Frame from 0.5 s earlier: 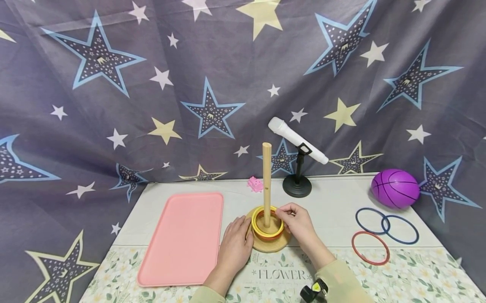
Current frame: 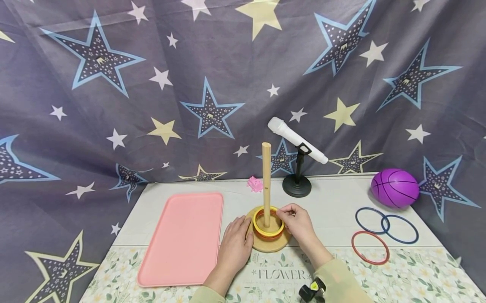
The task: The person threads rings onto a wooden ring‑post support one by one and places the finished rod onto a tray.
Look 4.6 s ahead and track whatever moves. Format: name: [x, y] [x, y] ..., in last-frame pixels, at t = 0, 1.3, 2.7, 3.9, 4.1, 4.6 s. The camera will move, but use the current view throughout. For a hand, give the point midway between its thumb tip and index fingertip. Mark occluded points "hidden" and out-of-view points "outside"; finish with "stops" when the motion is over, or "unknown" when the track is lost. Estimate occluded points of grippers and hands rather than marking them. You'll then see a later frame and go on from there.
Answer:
right hand: [273, 212] [306, 206] [356, 218] [373, 230] [372, 231] [370, 234]

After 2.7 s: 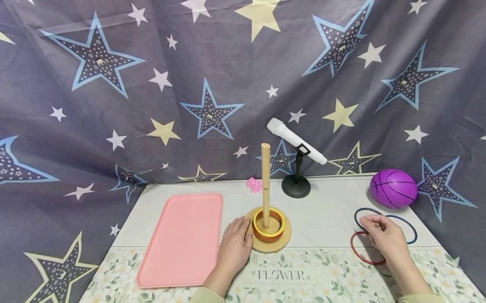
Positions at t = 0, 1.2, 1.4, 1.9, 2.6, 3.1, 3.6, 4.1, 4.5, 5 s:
red ring: [369, 247] [369, 247] [369, 247] [369, 248] [368, 250] [368, 249] [362, 245] [353, 232] [343, 220] [328, 204]
right hand: [355, 218] [372, 231] [371, 231] [369, 234] [367, 237] [367, 236] [363, 232] [354, 220] [344, 207] [331, 192]

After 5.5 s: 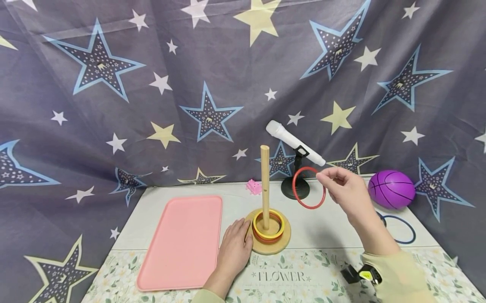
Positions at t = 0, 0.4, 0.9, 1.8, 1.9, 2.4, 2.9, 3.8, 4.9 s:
red ring: [309, 188] [294, 176] [275, 163] [266, 172] [266, 174] [265, 183] [266, 194] [268, 213] [269, 222]
right hand: [312, 177] [298, 164] [281, 153] [271, 163] [271, 165] [270, 175] [272, 185] [274, 204] [274, 213]

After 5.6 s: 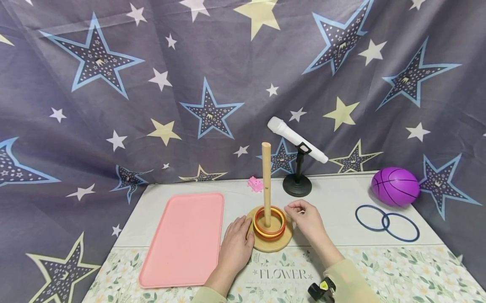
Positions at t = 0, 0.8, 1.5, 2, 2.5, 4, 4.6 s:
right hand: [282, 207] [318, 207] [355, 208] [376, 212] [393, 216] [413, 223] [408, 226]

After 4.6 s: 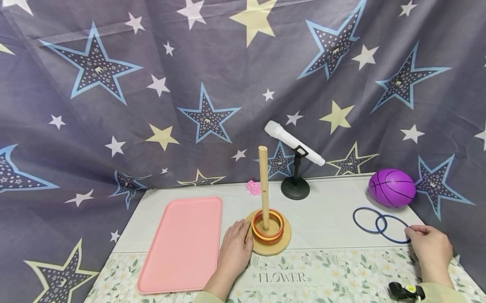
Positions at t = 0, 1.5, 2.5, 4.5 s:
blue ring: [394, 229] [394, 230] [392, 228] [376, 226]
blue ring: [370, 221] [369, 221] [368, 220] [353, 221]
right hand: [406, 227] [405, 227] [403, 222] [384, 220]

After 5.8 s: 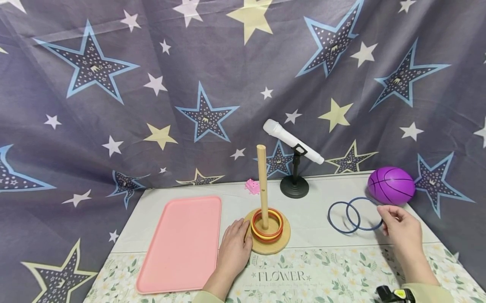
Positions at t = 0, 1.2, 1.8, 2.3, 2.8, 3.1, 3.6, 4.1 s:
blue ring: [364, 214] [343, 179] [317, 167] [289, 163] [269, 159] [261, 159] [257, 166] [258, 179]
right hand: [372, 208] [352, 171] [327, 158] [297, 151] [280, 147] [271, 148] [266, 157] [265, 169]

